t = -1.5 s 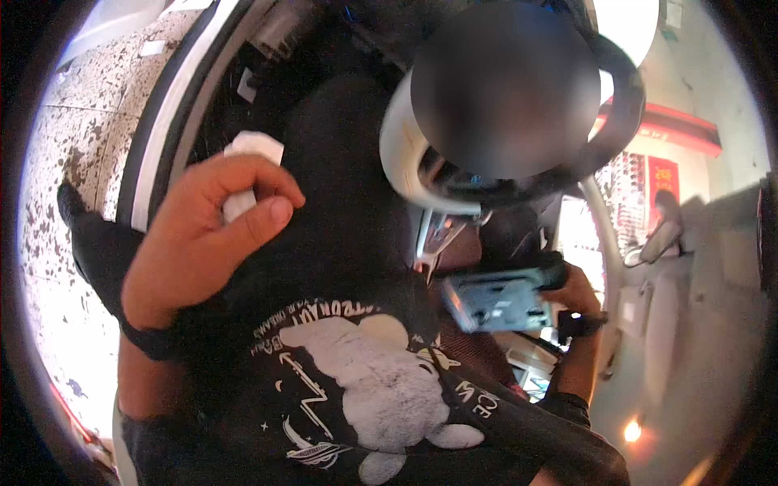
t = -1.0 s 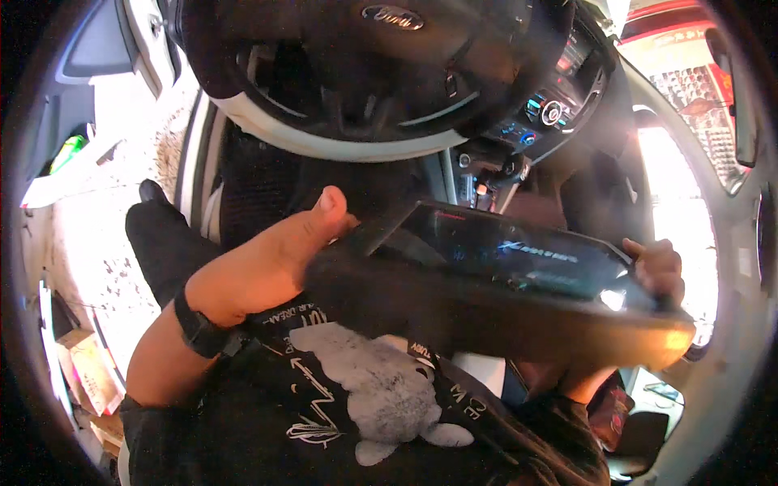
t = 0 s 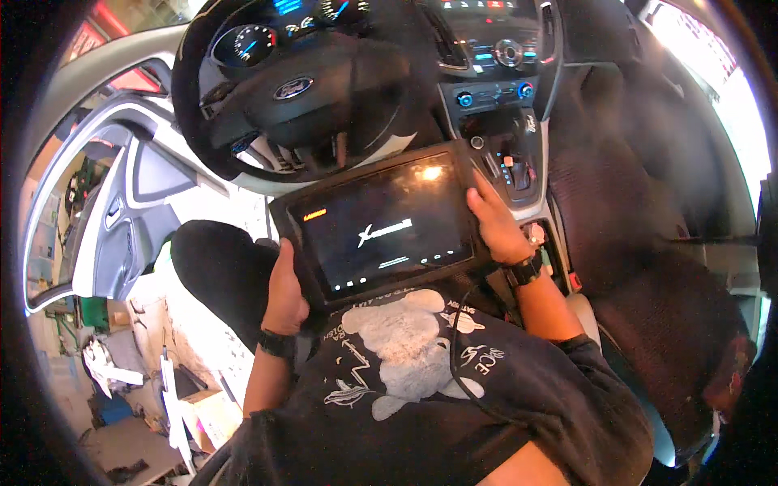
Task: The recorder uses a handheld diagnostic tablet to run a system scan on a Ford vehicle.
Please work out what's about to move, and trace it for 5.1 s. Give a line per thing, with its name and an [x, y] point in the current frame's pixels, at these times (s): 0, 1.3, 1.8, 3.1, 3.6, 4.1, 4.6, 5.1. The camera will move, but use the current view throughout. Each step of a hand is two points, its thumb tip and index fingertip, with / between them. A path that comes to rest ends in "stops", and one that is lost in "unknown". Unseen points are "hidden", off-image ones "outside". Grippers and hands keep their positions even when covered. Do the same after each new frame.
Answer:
left hand: [291, 239]/[313, 232] [287, 236]/[314, 233] [286, 229]/[316, 224] stops
right hand: [468, 189]/[462, 167] [461, 199]/[453, 178] [468, 200]/[454, 177] [479, 183]/[455, 180] [478, 185]/[454, 187] [481, 182]/[454, 187] stops

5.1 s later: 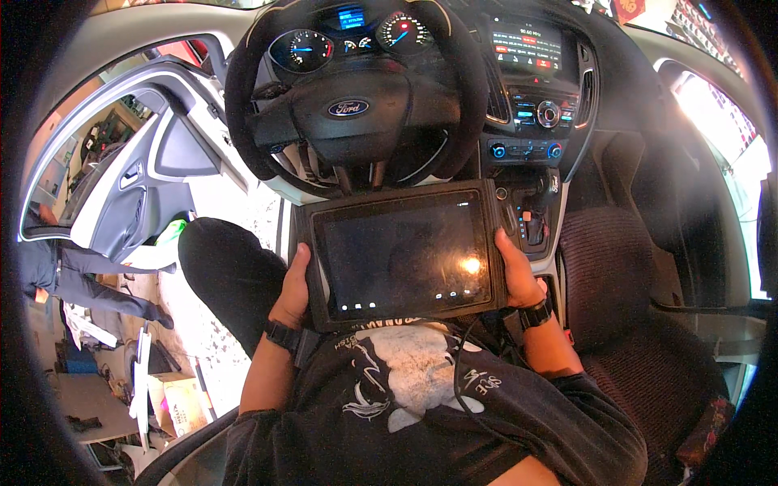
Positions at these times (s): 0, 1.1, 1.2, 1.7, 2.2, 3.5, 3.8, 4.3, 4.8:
left hand: [301, 241]/[329, 244] [301, 241]/[330, 244] [301, 241]/[330, 245] [301, 240]/[331, 244] [302, 240]/[330, 244] [303, 240]/[331, 243] [303, 240]/[310, 236] [403, 402]/[414, 354] [486, 372]/[488, 342]

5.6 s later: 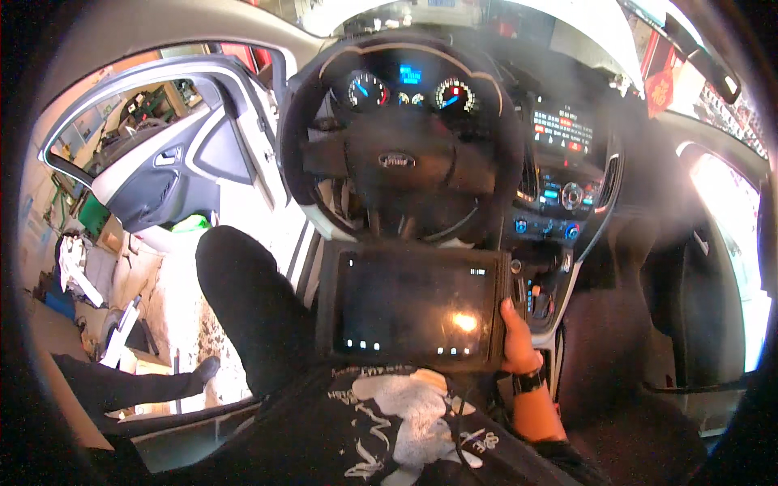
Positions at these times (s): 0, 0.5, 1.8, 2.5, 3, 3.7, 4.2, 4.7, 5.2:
left hand: [460, 413]/[466, 381] [456, 407]/[461, 373] [417, 392]/[419, 348] [427, 334]/[424, 291] [429, 347]/[418, 307] [444, 476]/outside [465, 476]/[500, 483] [399, 331]/[396, 289] [387, 305]/[386, 265]
right hand: [505, 302]/[478, 300] [504, 303]/[480, 300] [503, 304]/[484, 302] [501, 302]/[488, 289] [501, 303]/[488, 290] [505, 300]/[492, 291] [500, 304]/[500, 294] [501, 303]/[497, 293] [502, 302]/[490, 291]

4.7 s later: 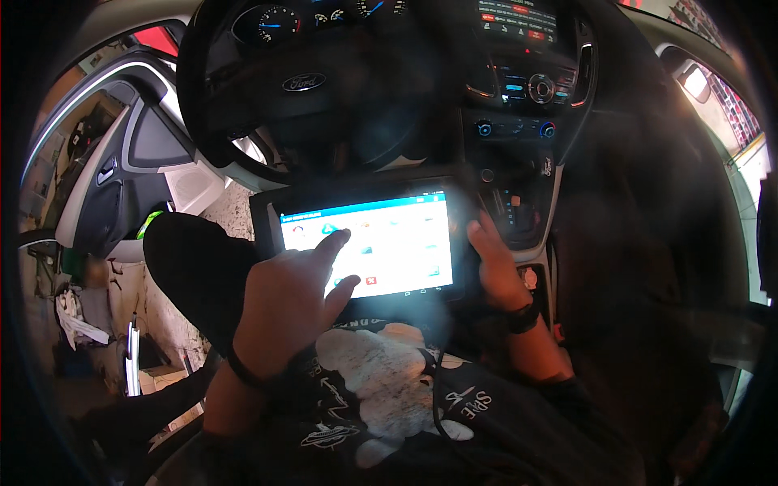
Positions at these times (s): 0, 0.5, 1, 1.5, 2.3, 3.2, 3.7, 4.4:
left hand: [353, 280]/[339, 232] [334, 253]/[320, 206] [261, 218]/[273, 203] [261, 219]/[293, 222] stops
right hand: [473, 221]/[468, 208] [473, 220]/[459, 207] [475, 221]/[462, 205] [475, 223]/[464, 206] [475, 220]/[463, 205] [476, 220]/[461, 207] [469, 222]/[455, 205] [467, 224]/[452, 209]

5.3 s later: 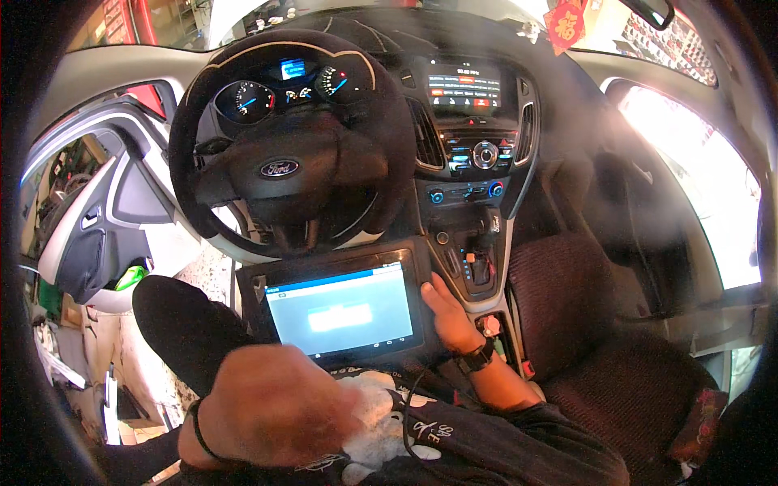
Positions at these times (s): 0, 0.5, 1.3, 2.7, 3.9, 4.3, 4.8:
left hand: [351, 430]/[351, 397] [504, 438]/[540, 415] outside/[454, 471] [240, 259]/[250, 260] stops
right hand: [425, 283]/[411, 271] [424, 283]/[410, 271] [419, 282]/[409, 271] [398, 288]/[389, 272] [397, 298]/[396, 273] [391, 320]/[383, 313] [390, 328]/[382, 323]

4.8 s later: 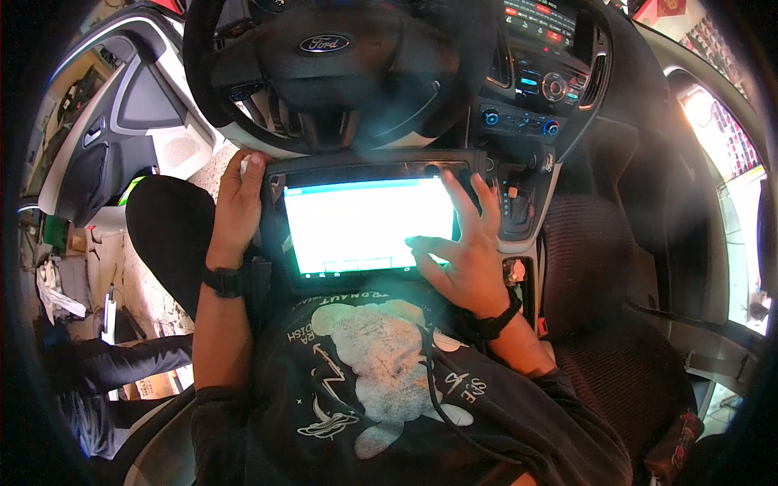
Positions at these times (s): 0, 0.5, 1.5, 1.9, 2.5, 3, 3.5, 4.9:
left hand: [259, 154]/[269, 152] [258, 152]/[271, 152] [290, 222]/[261, 156] [284, 206]/[261, 158] [266, 182]/[262, 155] [264, 180]/[261, 155] [264, 179]/[262, 156] [287, 214]/[260, 159]
right hand: [425, 253]/[417, 246] [403, 273]/[390, 265] [436, 236]/[435, 229] [445, 234]/[444, 232] [446, 234]/[447, 232] [425, 243]/[423, 238] [418, 255]/[414, 248] [442, 238]/[439, 236]

